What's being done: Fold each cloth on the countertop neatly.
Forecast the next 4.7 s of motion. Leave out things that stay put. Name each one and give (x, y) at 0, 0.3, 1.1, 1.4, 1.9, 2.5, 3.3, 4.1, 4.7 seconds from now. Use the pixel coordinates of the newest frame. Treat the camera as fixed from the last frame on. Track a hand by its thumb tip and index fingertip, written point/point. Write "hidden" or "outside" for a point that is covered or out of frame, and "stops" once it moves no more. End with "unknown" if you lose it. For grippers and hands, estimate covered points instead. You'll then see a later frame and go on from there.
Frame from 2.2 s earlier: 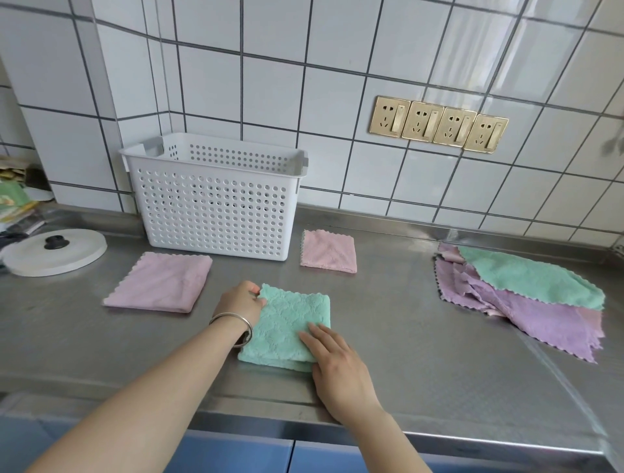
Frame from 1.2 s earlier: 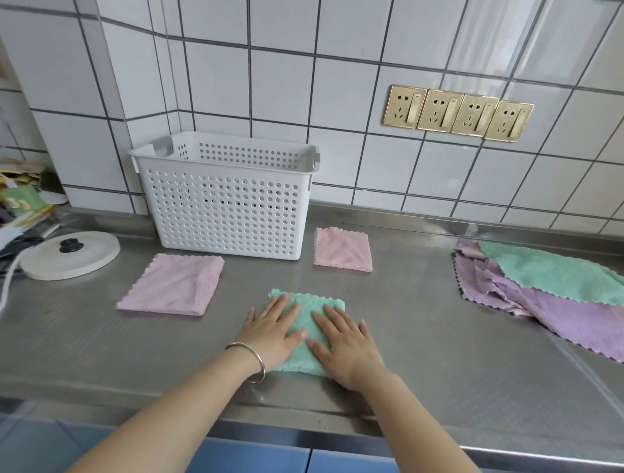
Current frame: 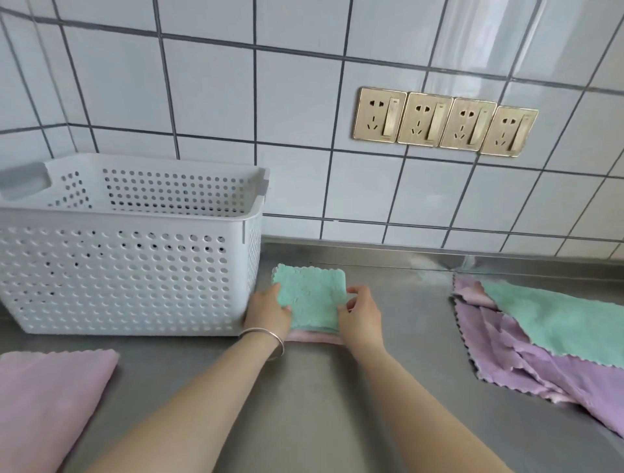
pink and green cloth: (564, 322) (564, 322) (579, 327) (589, 328) outside (380, 328) outside outside outside
left hand: (285, 303)/(276, 280) (274, 316)/(266, 302) (452, 329)/(451, 315) (503, 334)/(506, 323) outside/(623, 296) (305, 185)/(309, 180) outside (180, 442)/(178, 459) (199, 437)/(178, 399)
right hand: (347, 304)/(347, 290) (346, 311)/(349, 297) (533, 366)/(540, 368) (551, 337)/(554, 359) outside (542, 263)/(587, 290) outside (426, 455)/(426, 462) (436, 442)/(452, 415)

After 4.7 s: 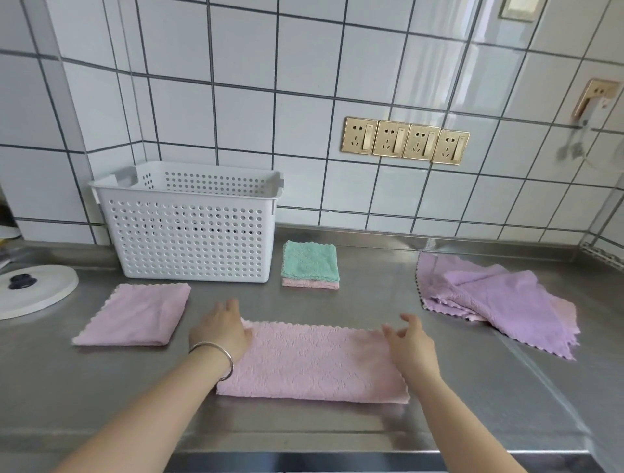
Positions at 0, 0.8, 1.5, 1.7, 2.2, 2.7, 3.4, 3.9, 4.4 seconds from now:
pink and green cloth: (314, 363) (314, 365) (277, 347) (270, 352) (268, 359) (275, 354) (259, 338) (137, 289) (145, 312)
left hand: (249, 324)/(233, 308) (333, 373)/(329, 344) (262, 307)/(259, 327) (247, 323)/(251, 332) (235, 338)/(231, 309) (276, 362)/(269, 329) (219, 332)/(210, 336) (95, 281)/(84, 286) (113, 302)/(109, 286)
right hand: (386, 324)/(399, 316) (389, 383)/(389, 381) (307, 390)/(296, 342) (305, 381)/(284, 339) (305, 375)/(291, 340) (285, 360)/(284, 332) (286, 337)/(291, 314) (166, 285)/(177, 274) (200, 291)/(215, 282)

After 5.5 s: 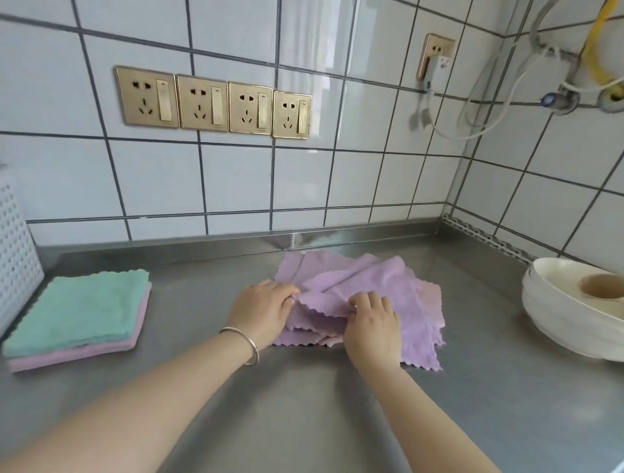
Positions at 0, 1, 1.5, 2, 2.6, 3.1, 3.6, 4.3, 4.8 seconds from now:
purple and grey cloth: (375, 302) (95, 400) hidden hidden outside outside outside outside outside
left hand: (291, 298)/(296, 304) outside unknown
right hand: (355, 327)/(352, 320) (343, 218)/(339, 233) (168, 307)/(145, 307) outside outside (202, 445)/(216, 434) outside outside outside

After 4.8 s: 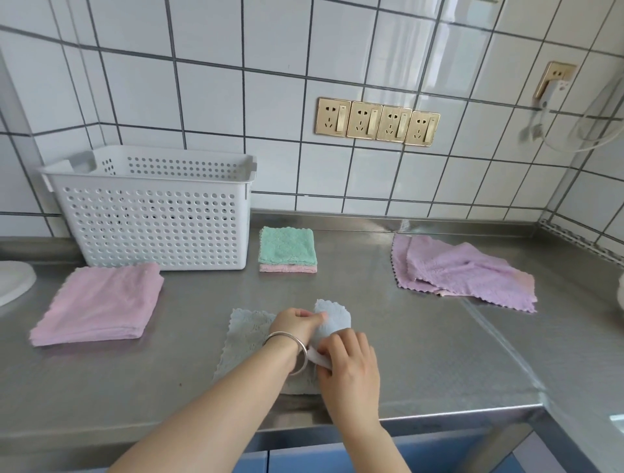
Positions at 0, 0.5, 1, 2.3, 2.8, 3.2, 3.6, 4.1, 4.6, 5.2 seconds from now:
purple and grey cloth: (288, 346) (274, 342) (269, 344) (287, 237) stops
purple and grey cloth: (471, 272) (471, 272) (471, 272) (471, 272) (471, 272) (467, 276) (471, 275) (471, 234) (386, 245) (309, 292)
left hand: (326, 315)/(319, 319) (261, 309)/(265, 296) (253, 349)/(245, 320) (268, 237)/(267, 223) (297, 248)/(298, 224) (411, 278)/(411, 264) (431, 274)/(427, 281) (430, 191)/(434, 189) (311, 166)/(304, 183) (213, 291)/(231, 305)
right hand: (326, 364)/(325, 358) (319, 364)/(303, 320) (306, 387)/(288, 361) (311, 239)/(319, 229) (370, 262)/(374, 252) (435, 290)/(434, 294) (448, 272)/(445, 277) (553, 242)/(541, 235) (465, 176)/(459, 188) (404, 316)/(430, 337)

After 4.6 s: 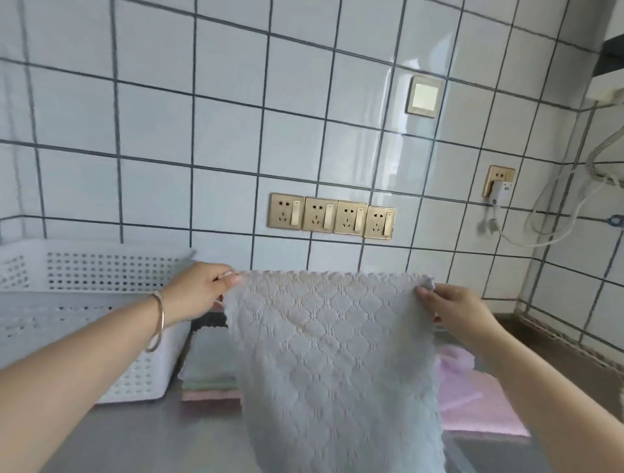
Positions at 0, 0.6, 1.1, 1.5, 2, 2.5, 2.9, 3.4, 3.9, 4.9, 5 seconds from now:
purple and grey cloth: (336, 366) (206, 472) outside outside outside outside outside outside outside outside outside
left hand: (239, 273)/(227, 295) outside outside outside outside outside/(95, 467) outside outside (246, 470)/outside outside/(272, 469) outside/(268, 453)
right hand: (415, 287)/(412, 299) outside outside outside outside outside outside outside outside outside outside

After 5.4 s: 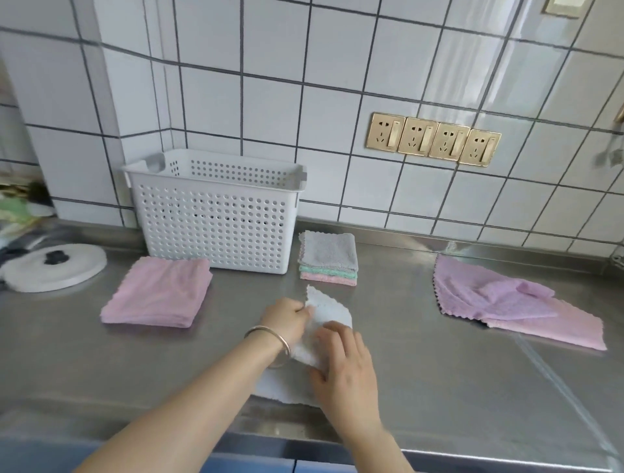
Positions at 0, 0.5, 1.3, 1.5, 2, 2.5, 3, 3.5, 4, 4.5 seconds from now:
purple and grey cloth: (307, 346) (290, 356) (298, 361) (298, 360) (167, 270) (157, 286) hidden hidden hidden hidden
purple and grey cloth: (489, 294) (489, 294) (489, 294) (489, 294) (489, 294) (489, 294) (489, 294) (486, 289) (488, 280) (455, 278)
pink cloth: (563, 325) (563, 325) (563, 325) (563, 325) (563, 325) (563, 325) (563, 325) (563, 325) (563, 325) (492, 361)
left hand: (311, 309)/(298, 326) (266, 336)/(250, 354) (273, 354)/(246, 359) (268, 347)/(253, 352) (127, 260)/(115, 271) (116, 284)/(102, 280) (333, 301)/(334, 284) (452, 309)/(453, 303) (473, 269)/(475, 267) (445, 238)/(434, 236)
right hand: (324, 369)/(316, 337) (335, 390)/(308, 345) (342, 357)/(348, 363) (334, 355)/(337, 377) (199, 263)/(203, 275) (189, 280)/(201, 288) (429, 326)/(425, 323) (490, 322)/(488, 319) (478, 293)/(495, 295) (542, 282)/(532, 279)

